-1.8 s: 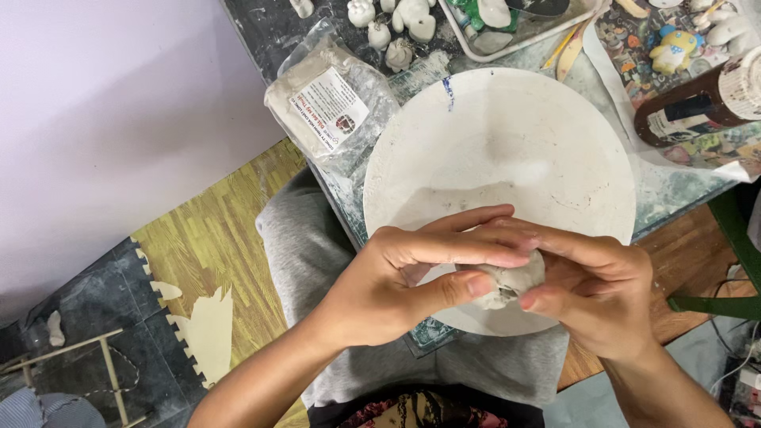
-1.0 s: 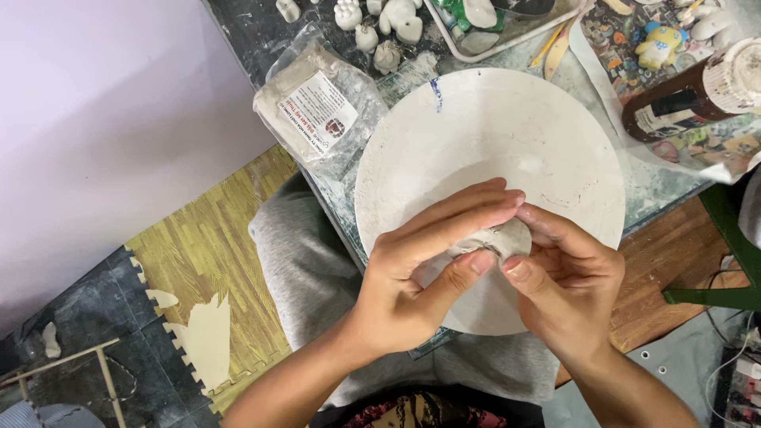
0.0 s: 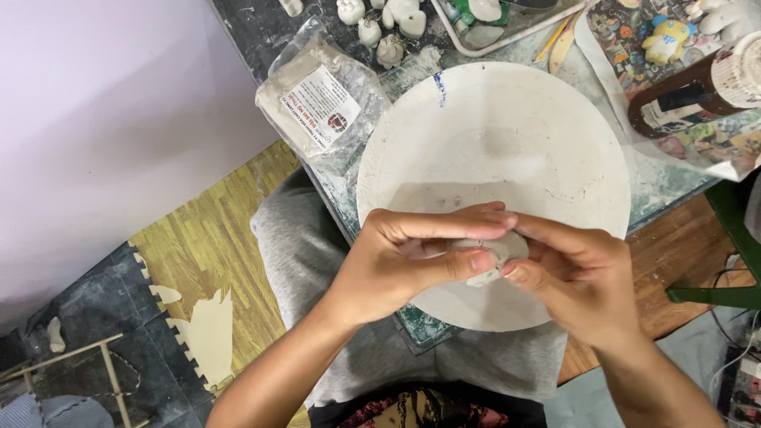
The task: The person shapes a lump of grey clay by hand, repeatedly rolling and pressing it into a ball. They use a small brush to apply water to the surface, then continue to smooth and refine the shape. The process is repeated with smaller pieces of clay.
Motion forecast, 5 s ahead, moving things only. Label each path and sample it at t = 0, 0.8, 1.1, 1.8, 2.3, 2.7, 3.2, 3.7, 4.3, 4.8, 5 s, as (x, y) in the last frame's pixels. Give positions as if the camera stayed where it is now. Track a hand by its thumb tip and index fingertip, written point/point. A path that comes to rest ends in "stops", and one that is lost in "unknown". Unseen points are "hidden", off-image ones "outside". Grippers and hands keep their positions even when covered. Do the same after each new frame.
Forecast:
lump of grey clay: (491, 256) (502, 272) (507, 275) (497, 269) (481, 279) (483, 276) (477, 276) (478, 244) (488, 253) (482, 247) (485, 240)
left hand: (478, 260)/(496, 228) (469, 280)/(504, 227) (476, 277)/(503, 235) (471, 281)/(507, 220) (450, 283)/(486, 234) (456, 298)/(486, 219) (465, 304)/(483, 223) (442, 269)/(461, 200) (461, 282)/(480, 214) (467, 289)/(485, 206) (470, 272)/(485, 202)
right hand: (506, 265)/(506, 209) (545, 282)/(491, 237) (545, 285)/(500, 235) (532, 308)/(485, 232) (508, 315)/(473, 226) (509, 324)/(487, 228) (492, 331)/(475, 236) (494, 293)/(506, 178) (501, 296)/(505, 222) (494, 288)/(507, 208) (489, 279)/(512, 200)

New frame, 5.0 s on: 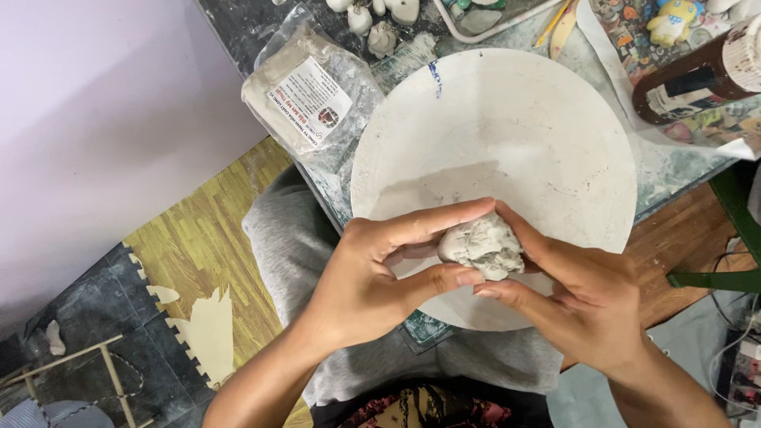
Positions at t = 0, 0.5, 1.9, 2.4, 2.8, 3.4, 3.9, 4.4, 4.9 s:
lump of grey clay: (482, 246) (478, 271) (470, 264) (468, 252) (467, 288) (477, 293) (486, 289) (477, 253) (466, 207)
left hand: (467, 282)/(480, 209) (442, 285)/(465, 232) (436, 275)/(453, 238) (451, 268)/(458, 231) (423, 282)/(448, 244) (448, 311)/(458, 286) (447, 315)/(474, 274) (470, 266)/(481, 244) (470, 243)/(484, 162)
right hand: (487, 284)/(507, 203) (495, 316)/(491, 232) (483, 303)/(487, 229) (477, 291)/(484, 217) (489, 324)/(478, 246) (496, 329)/(482, 252) (509, 323)/(501, 245) (485, 292)/(484, 222) (477, 246)/(487, 171)

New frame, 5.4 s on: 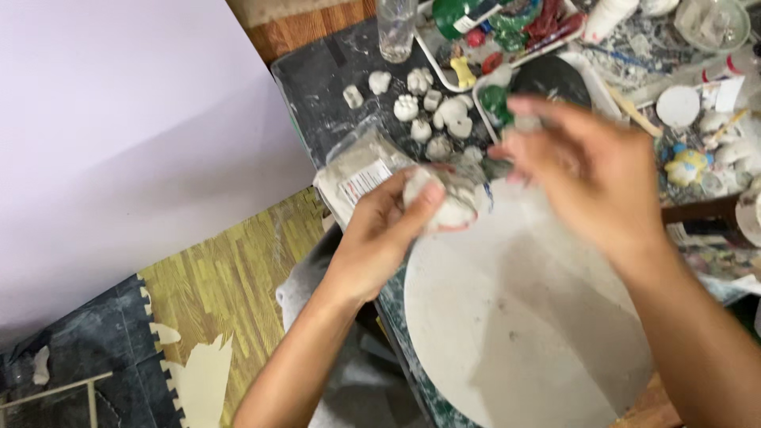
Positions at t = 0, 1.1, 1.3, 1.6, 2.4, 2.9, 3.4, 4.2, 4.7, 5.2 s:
lump of grey clay: (441, 200) (396, 98) (395, 94) (394, 84) (398, 88) (404, 93) (404, 93) (404, 110) stops
small blue-handled paintbrush: hidden outside outside outside (517, 21) (518, 20) (535, 6) (517, 29) (509, 31) (513, 25)
left hand: (434, 188)/(453, 173) (410, 112)/(389, 78) (402, 107)/(388, 75) (405, 108)/(390, 67) (408, 116)/(398, 69) (408, 125)/(402, 78) (403, 125)/(404, 69) (397, 143)/(413, 80) (399, 151)/(408, 83) (399, 159)/(412, 82)
right hand: (519, 140)/(518, 104) outside outside outside outside outside outside outside outside/(546, 13) outside

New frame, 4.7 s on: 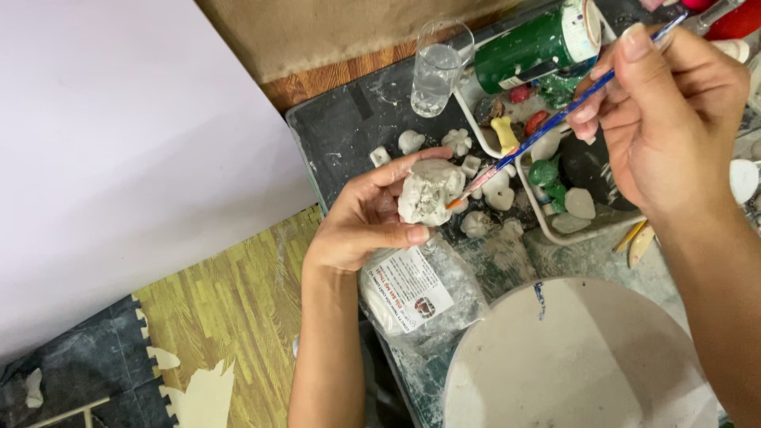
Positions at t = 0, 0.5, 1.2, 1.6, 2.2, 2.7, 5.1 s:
lump of grey clay: (430, 193) (435, 197) (433, 174) (431, 179) (437, 183) (432, 188) (418, 172)
small blue-handled paintbrush: (567, 111) (569, 97) (492, 22) (520, 44) (575, 88) (559, 113) hidden
left hand: (428, 243)/(441, 155) (427, 251)/(447, 159) (442, 218)/(435, 141) (444, 213)/(435, 146) (450, 227)/(443, 148) (436, 230)/(449, 156) (437, 219)/(420, 142)
right hand: (643, 51)/(616, 98) (647, 35)/(626, 75) outside/(521, 3) unknown

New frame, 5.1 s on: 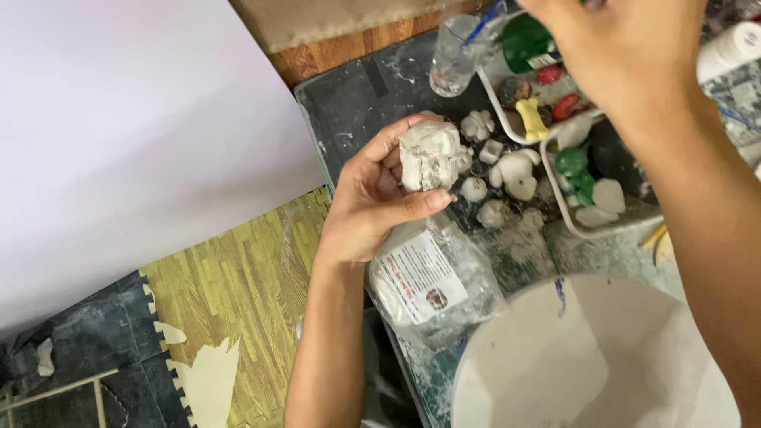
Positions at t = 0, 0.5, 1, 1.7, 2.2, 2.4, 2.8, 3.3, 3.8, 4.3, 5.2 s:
lump of grey clay: (430, 156) (527, 389) outside outside outside outside outside outside outside outside outside
left hand: (449, 206)/(433, 124) outside/(533, 330) outside outside outside outside outside outside outside outside outside

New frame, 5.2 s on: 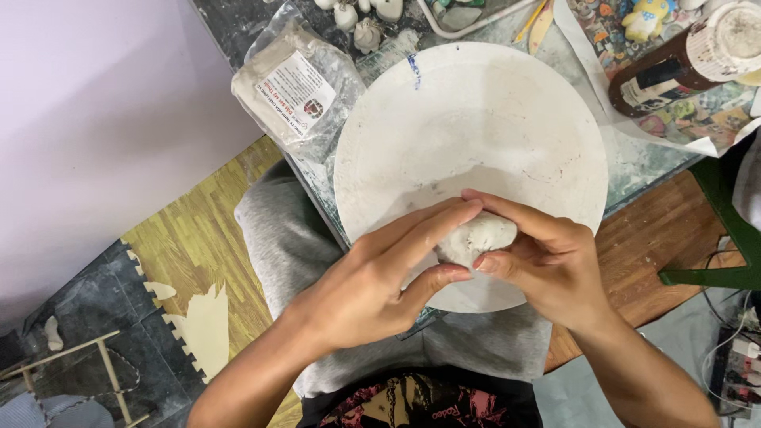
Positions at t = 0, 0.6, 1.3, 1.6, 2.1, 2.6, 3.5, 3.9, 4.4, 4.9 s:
lump of grey clay: (478, 238) (484, 237) (490, 229) (485, 218) (489, 237) (440, 190) (298, 65) (359, 120) (387, 187) (439, 204)
left hand: (462, 283)/(475, 203) (464, 264)/(482, 209) (394, 192)/(445, 157) (385, 191)/(426, 150) (426, 189)/(481, 159) (379, 141)/(450, 124) outside/(314, 26) (330, 46)/(395, 79) (367, 87)/(408, 150) (447, 185)/(442, 85)
right hand: (481, 262)/(478, 199) (481, 252)/(492, 199) (508, 245)/(479, 187) (546, 157)/(466, 188) (497, 176)/(495, 226) (435, 172)/(428, 144) outside (432, 124)/(435, 7) (390, 256)/(381, 137) (434, 240)/(437, 161)

